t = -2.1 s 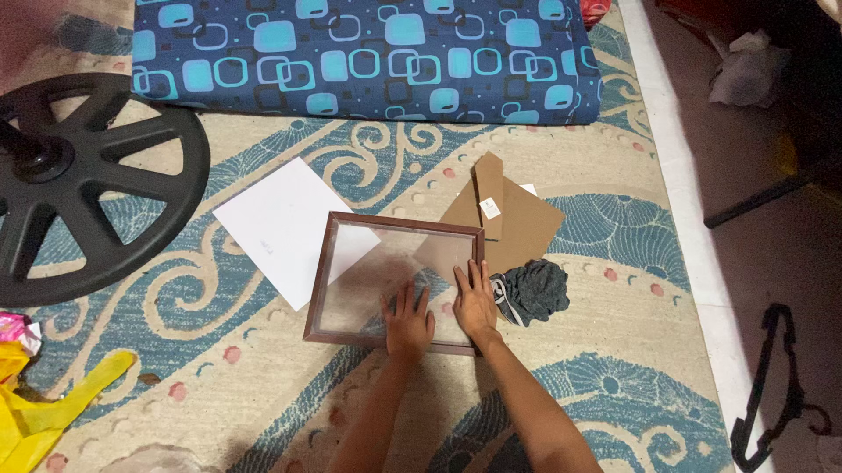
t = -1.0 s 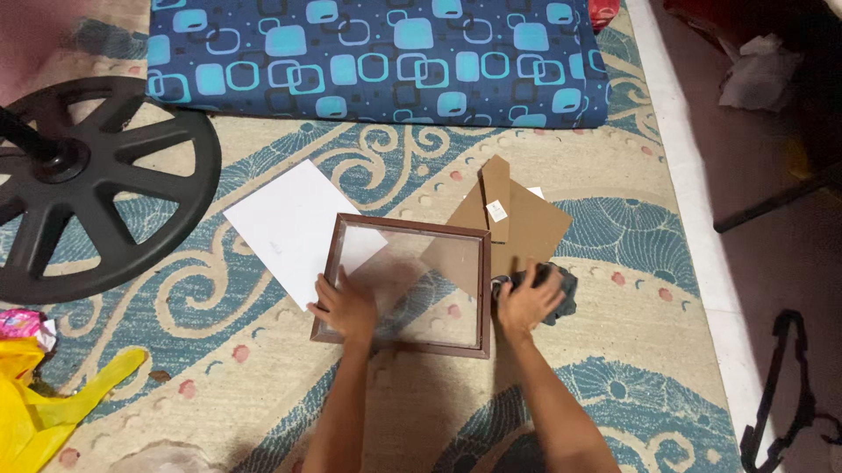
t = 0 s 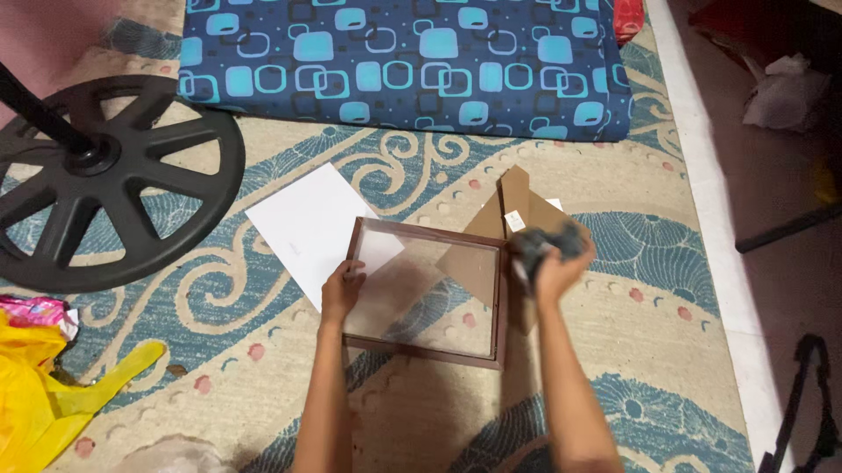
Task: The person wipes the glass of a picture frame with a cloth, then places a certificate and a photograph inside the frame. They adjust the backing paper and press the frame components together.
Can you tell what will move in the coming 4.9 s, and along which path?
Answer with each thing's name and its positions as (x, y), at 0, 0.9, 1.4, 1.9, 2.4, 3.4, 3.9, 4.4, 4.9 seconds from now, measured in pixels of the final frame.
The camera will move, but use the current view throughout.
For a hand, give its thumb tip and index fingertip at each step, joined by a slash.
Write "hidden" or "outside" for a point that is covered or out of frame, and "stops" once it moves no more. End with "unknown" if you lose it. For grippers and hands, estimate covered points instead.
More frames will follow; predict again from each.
clear glass pane: (424, 292) (426, 302) (428, 302) (419, 298) (455, 242) (435, 285) (442, 279) (441, 300) (441, 301)
dark grey cloth with white trim: (546, 248) (435, 270) (365, 293) (428, 320) (588, 258) (407, 319) (427, 311) (447, 248) (385, 277)
left hand: (364, 276)/(359, 263) (363, 292)/(356, 276) (343, 280)/(351, 291) (360, 288)/(354, 272) (354, 240)/(355, 235) (385, 310)/(373, 290) (383, 308)/(380, 297) (385, 316)/(374, 296) (355, 306)/(380, 298)
right hand: (555, 251)/(583, 240) (447, 270)/(437, 253) (362, 306)/(367, 282) (447, 336)/(442, 305) (609, 256)/(595, 241) (425, 336)/(420, 308) (434, 303)/(431, 283) (445, 257)/(434, 241) (368, 300)/(366, 275)

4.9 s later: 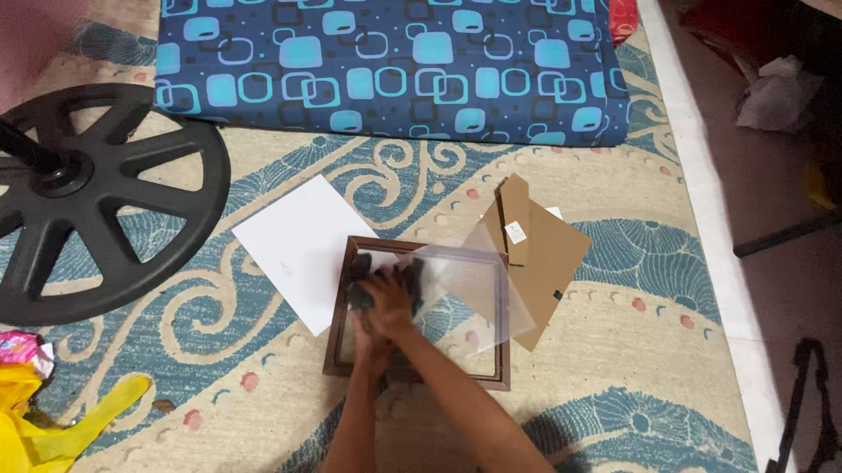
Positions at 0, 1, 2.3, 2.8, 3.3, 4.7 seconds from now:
clear glass pane: (441, 305) (412, 285) (302, 266) stops
dark grey cloth with white trim: (383, 284) (479, 285) (460, 281) (455, 276) (390, 293) (484, 340)
left hand: (353, 314)/(377, 304) (347, 288)/(344, 272) (345, 317)/(300, 293) (345, 309)/(300, 289) (322, 308)/(288, 296) (339, 310)/(301, 289)
right hand: (366, 308)/(363, 282) (490, 307)/(484, 284) (433, 285)/(432, 258) (436, 273)/(437, 254) (362, 301)/(348, 285) (481, 350)/(478, 327)

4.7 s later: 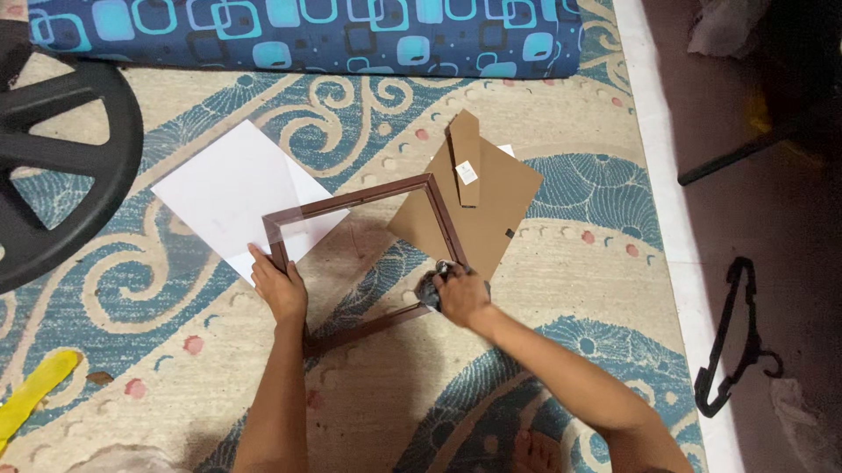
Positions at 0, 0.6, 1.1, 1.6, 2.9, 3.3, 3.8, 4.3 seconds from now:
brown wooden picture frame: (372, 263) (372, 261) (375, 266) (384, 262) (433, 213) (439, 222) (456, 137) (429, 200)
dark grey cloth with white trim: (445, 286) (452, 285) (442, 275) (436, 200) (518, 154) (508, 204) (550, 82) (423, 178)
left hand: (293, 266)/(249, 246) (291, 264)/(248, 246) (296, 267)/(253, 248) (299, 262)/(263, 240) (340, 221)/(346, 221) (334, 219)/(346, 233) (310, 191)/(302, 179) (377, 127)/(368, 127)
right hand: (442, 296)/(439, 274) (446, 295)/(447, 273) (436, 258)/(433, 261) (429, 192)/(436, 174) (526, 141)/(534, 130) (552, 161)/(538, 169) (580, 31)/(580, 63) (424, 126)/(451, 123)

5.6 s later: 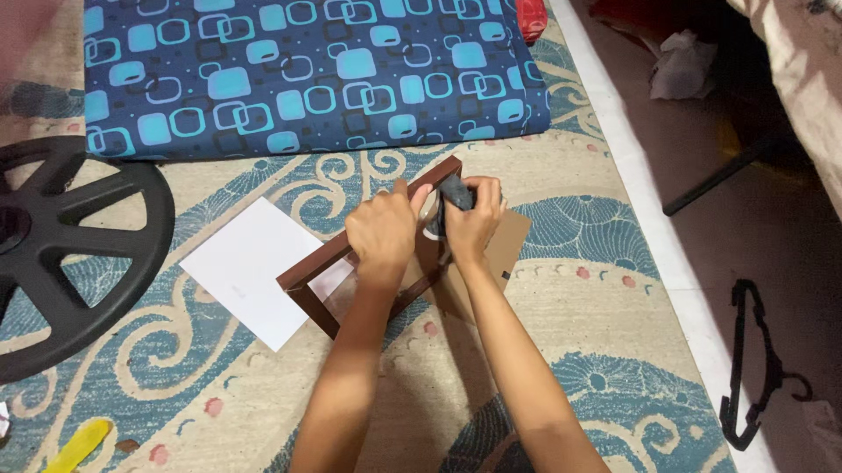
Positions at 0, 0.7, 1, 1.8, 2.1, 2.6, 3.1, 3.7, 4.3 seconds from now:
dark grey cloth with white trim: (451, 204) (457, 210) (450, 284) (445, 241) (446, 247) (435, 247) (435, 286) (432, 291) (435, 309)
right hand: (448, 188)/(463, 186) (448, 194)/(473, 176) (450, 270)/(462, 252) (442, 228)/(452, 224) (441, 242)/(443, 233) (439, 225)/(456, 226) (443, 269)/(453, 257) (443, 281)/(454, 269) (442, 285)/(449, 281)

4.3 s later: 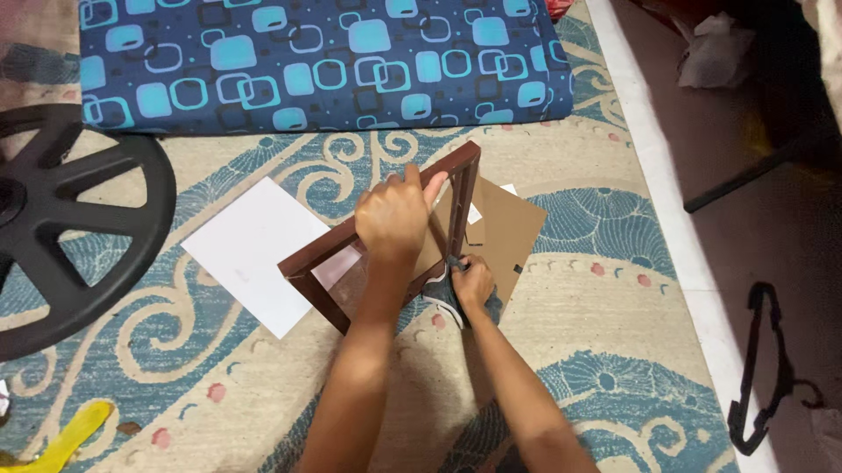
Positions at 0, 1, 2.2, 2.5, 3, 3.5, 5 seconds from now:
brown wooden picture frame: (387, 242) (435, 226) (388, 296) (393, 295) (402, 297) (337, 254) (392, 323)
dark grey cloth with white trim: (446, 292) (500, 288) (444, 259) (421, 283) (353, 240) (367, 210) (416, 269)
left hand: (443, 175)/(406, 189) (386, 208)/(382, 216) (307, 293)/(305, 287) (308, 292)/(311, 287) (314, 298)/(311, 287) (311, 231)/(326, 228) (244, 305)/(183, 298)
right hand: (454, 268)/(461, 265) (536, 224)/(497, 220) (443, 283)/(449, 256) (449, 264)/(449, 259) (349, 249)/(347, 232) (403, 210)/(399, 199) (394, 275)/(402, 260)

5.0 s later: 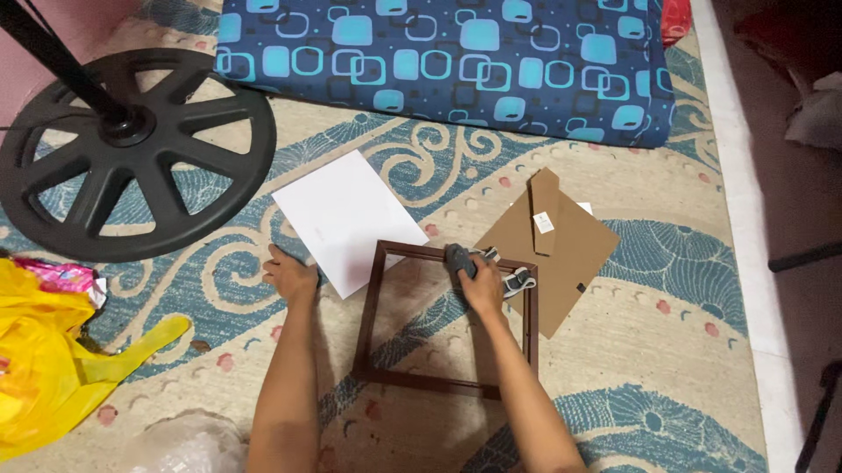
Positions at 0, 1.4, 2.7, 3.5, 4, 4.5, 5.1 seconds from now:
clear glass pane: (335, 236) (457, 299) (493, 201) (453, 286) (457, 301) (455, 310) (446, 315)
dark grey cloth with white trim: (483, 269) (430, 280) (607, 268) (535, 291) (440, 298) (556, 287) (545, 299)
left hand: (317, 267)/(268, 248) (396, 296)/(399, 270) (425, 233)/(438, 216) (403, 288)/(396, 269) (409, 298)/(407, 269) (410, 301)/(403, 279) (385, 312)/(369, 279)
right hand: (461, 271)/(471, 258) (444, 288)/(446, 261) (627, 264)/(613, 247) (536, 291)/(541, 271) (439, 303)/(424, 284) (536, 278)/(540, 255) (533, 275)/(546, 273)

